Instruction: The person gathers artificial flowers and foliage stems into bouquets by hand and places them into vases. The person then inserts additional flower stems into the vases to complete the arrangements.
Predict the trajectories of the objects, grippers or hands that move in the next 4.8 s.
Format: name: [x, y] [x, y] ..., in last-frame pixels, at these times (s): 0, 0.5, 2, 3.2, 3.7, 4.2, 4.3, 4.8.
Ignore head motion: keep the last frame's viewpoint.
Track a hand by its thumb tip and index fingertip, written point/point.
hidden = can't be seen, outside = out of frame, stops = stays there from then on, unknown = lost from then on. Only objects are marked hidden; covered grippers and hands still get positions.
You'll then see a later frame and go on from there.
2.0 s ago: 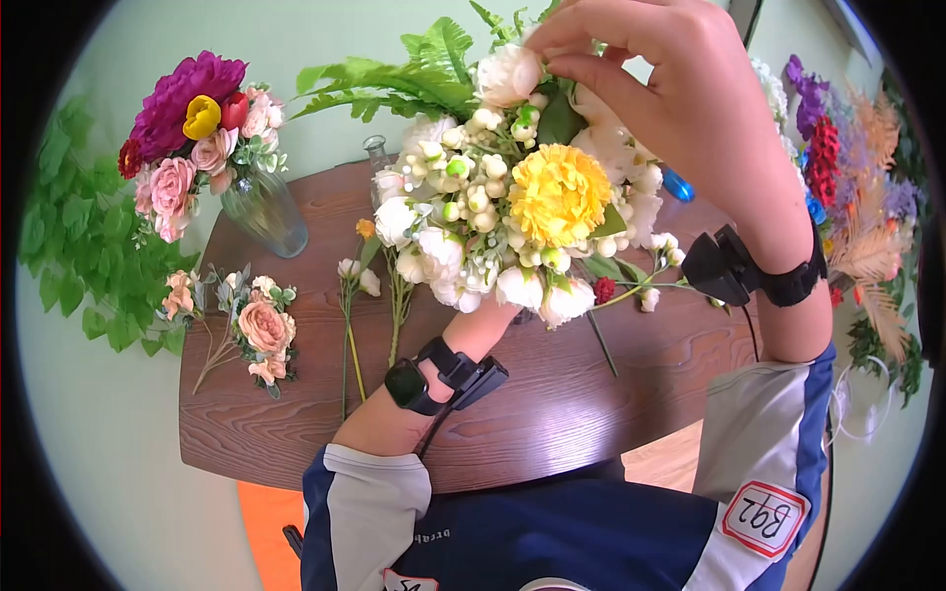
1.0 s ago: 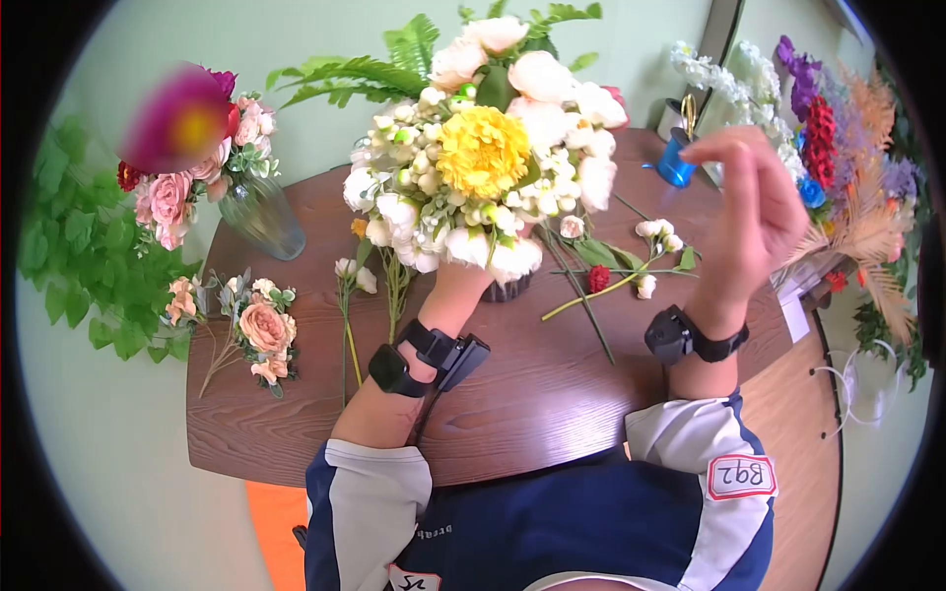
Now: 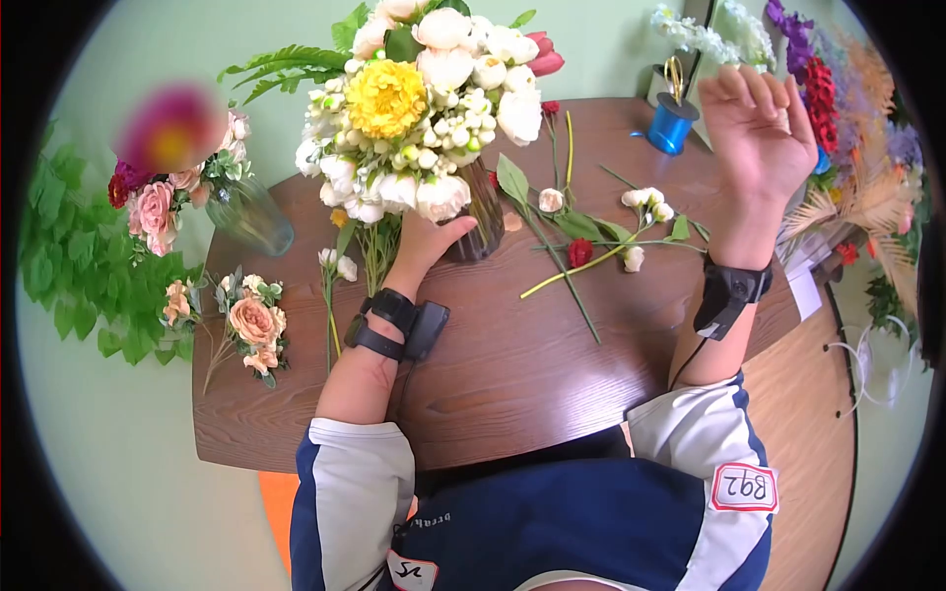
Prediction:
dark ribbed glass vase: [475, 219] [468, 212] [477, 196] [481, 198] [484, 198] [496, 208] [502, 214] [531, 245]
white and yellow bouquet with ferns: [418, 106] [399, 111] [459, 97] [453, 94] [465, 87] [482, 89] [486, 93] [494, 115]
red flower with long dark green stem: [545, 244] [545, 244] [565, 207] [575, 209] [580, 204] [772, 117] [795, 138] [839, 161]
left hand: [472, 220]/[449, 187] [465, 213]/[439, 180] [502, 220]/[432, 186] [498, 219]/[442, 174] [500, 223]/[442, 181] [508, 231]/[455, 182] [513, 239]/[469, 183] [531, 267]/[509, 215]
right hand: [793, 86]/[788, 113] [820, 127]/[815, 135] [565, 172]/[550, 148] [552, 171]/[561, 146] [559, 173]/[569, 164] [837, 136]/[817, 119] [859, 166]/[838, 140] [866, 171]/[853, 142]

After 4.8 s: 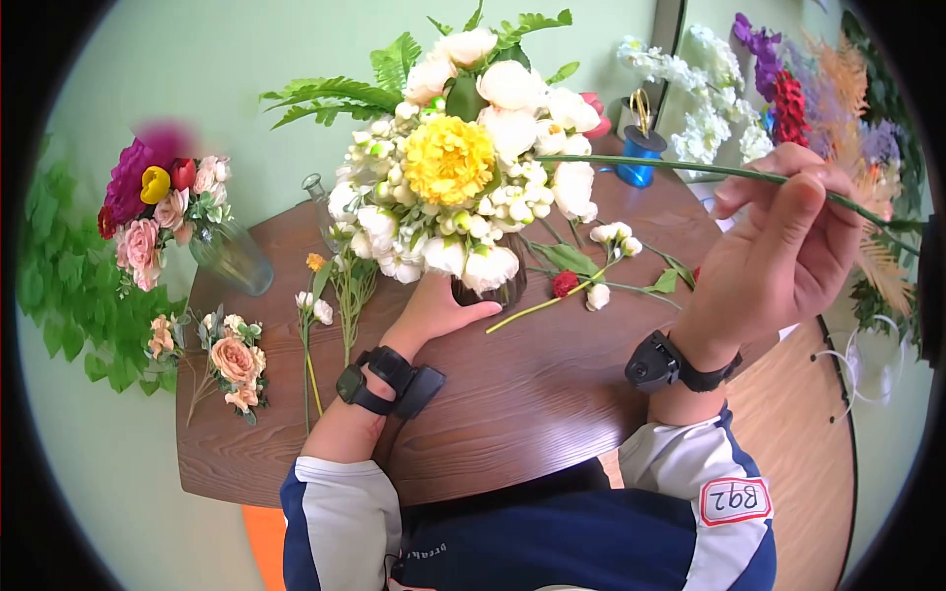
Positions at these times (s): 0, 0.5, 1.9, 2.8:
dark ribbed glass vase: [500, 287] [505, 304] [517, 315] [473, 287]
white and yellow bouquet with ferns: [461, 160] [476, 173] [506, 187] [456, 161]
red flower with long dark green stem: [791, 182] [744, 148] [751, 124] hidden
left hand: [497, 309]/[475, 259] [505, 317]/[490, 267] [530, 333]/[502, 278] [320, 274]/[310, 268]
right hand: [817, 189]/[803, 160] [681, 135]/[692, 125] [668, 143]/[656, 103] [593, 182]/[601, 194]

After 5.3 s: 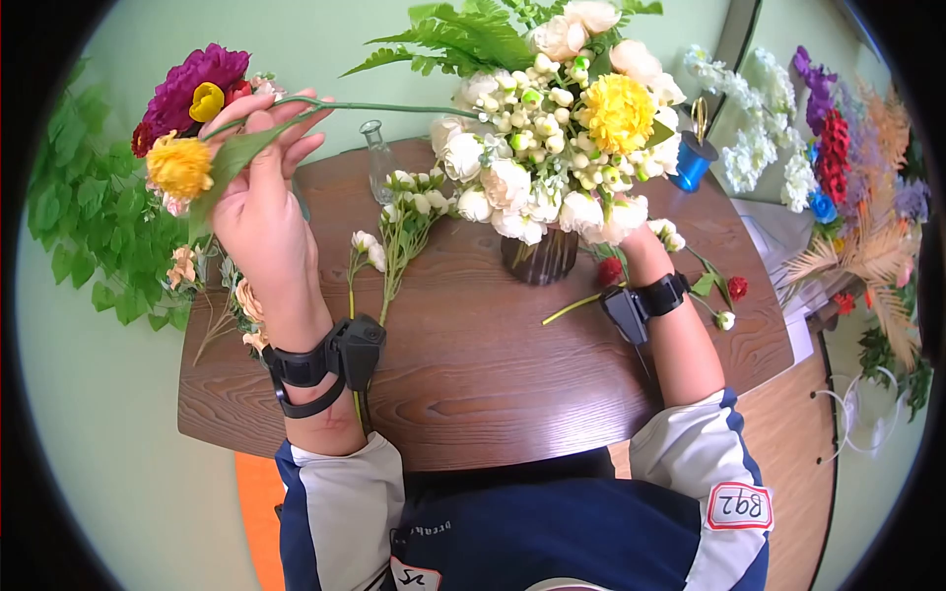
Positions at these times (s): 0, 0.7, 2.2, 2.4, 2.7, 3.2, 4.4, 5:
small golden yellow flower stem: [179, 165] [176, 56] outside outside outside hidden [359, 61] [380, 51]
left hand: [269, 116]/[272, 94] [373, 48]/[396, 57] [431, 18]/[431, 21] [451, 35]/[453, 39] [477, 38]/[476, 40] outside/[481, 14] [418, 69]/[421, 49] [415, 99]/[411, 56]

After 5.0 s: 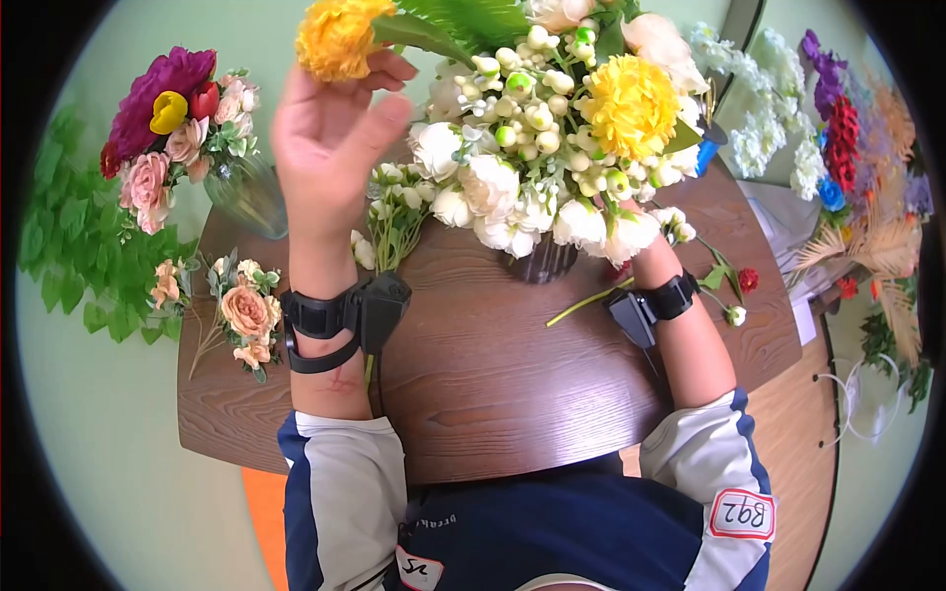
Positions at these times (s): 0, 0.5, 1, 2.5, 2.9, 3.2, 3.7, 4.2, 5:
small golden yellow flower stem: [340, 37] [358, 10] [315, 4] [483, 12] [484, 37] [502, 42] [475, 46] [462, 46] [462, 46]
left hand: [387, 92]/[380, 39] [466, 57]/[420, 24] [381, 15]/[387, 12] [447, 38]/[455, 9] [452, 37]/[463, 8] [481, 50]/[492, 29] [412, 63]/[429, 57] [385, 68]/[387, 79] [412, 76]/[417, 56]
right hand: [552, 214]/[546, 166] [551, 213]/[544, 167] [551, 215]/[544, 163] [554, 214]/[546, 169] [556, 212]/[546, 169] [561, 204]/[549, 173] [552, 211]/[546, 162] [549, 198]/[546, 145] [634, 192]/[638, 185]

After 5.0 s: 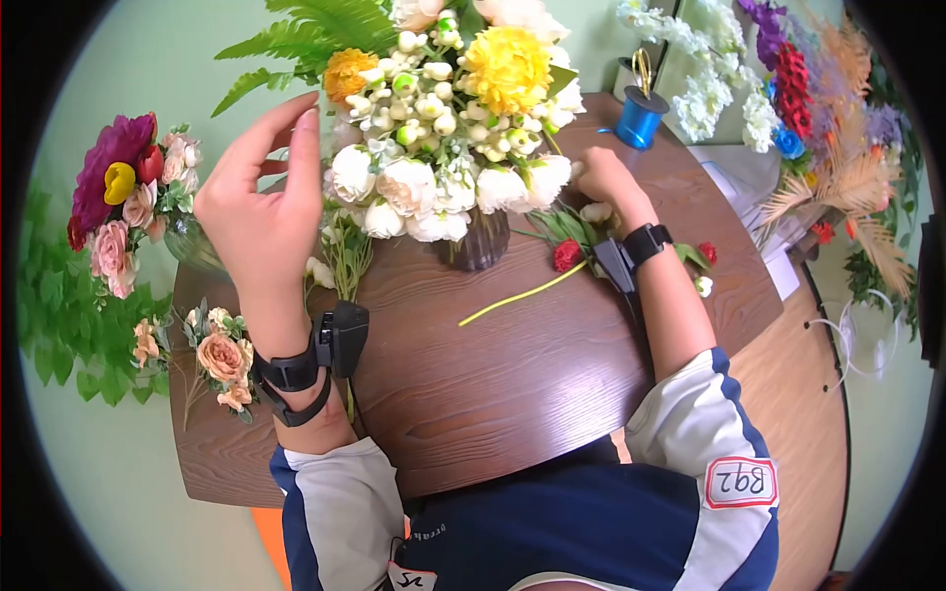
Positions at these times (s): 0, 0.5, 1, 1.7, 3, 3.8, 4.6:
single cream rose stem: [576, 173] [670, 101] [572, 147] [574, 167] [550, 173] [485, 188] [485, 188]
white flower sprig with lime green stem: [599, 214] [599, 214] [608, 223] [596, 220] [578, 217] [562, 198] [77, 371]
left hand: [308, 117]/[311, 96] [335, 159]/[340, 143] [539, 309]/[532, 295] [536, 254]/[532, 248] [526, 253]/[515, 248] [473, 309]/[478, 301] [62, 269]/[95, 216]
right hand: [578, 177]/[581, 170] [653, 122]/[663, 115] [603, 151]/[601, 144] [612, 164]/[603, 154] [606, 192]/[582, 165] [632, 213]/[612, 175] [486, 244]/[498, 222]

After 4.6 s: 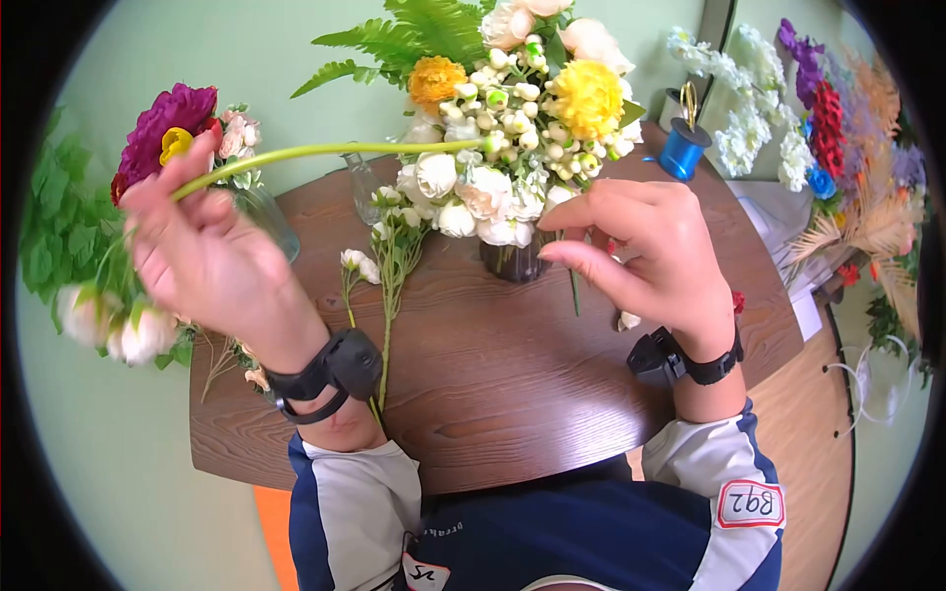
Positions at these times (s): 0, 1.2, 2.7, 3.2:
white and yellow bouquet with ferns: [520, 118] [520, 118] [520, 118] [538, 105]
single cream rose stem: [562, 199] [562, 199] [562, 199] [595, 160]
white flower sprig with lime green stem: [118, 318] [112, 268] [104, 199] [223, 161]
left hand: [120, 211]/[165, 168] [307, 107]/[320, 97] [372, 105]/[383, 106] [442, 127]/[449, 115]
right hand: [556, 253]/[568, 234] [573, 227]/[589, 220] [594, 252]/[605, 242] [541, 211]/[543, 209]

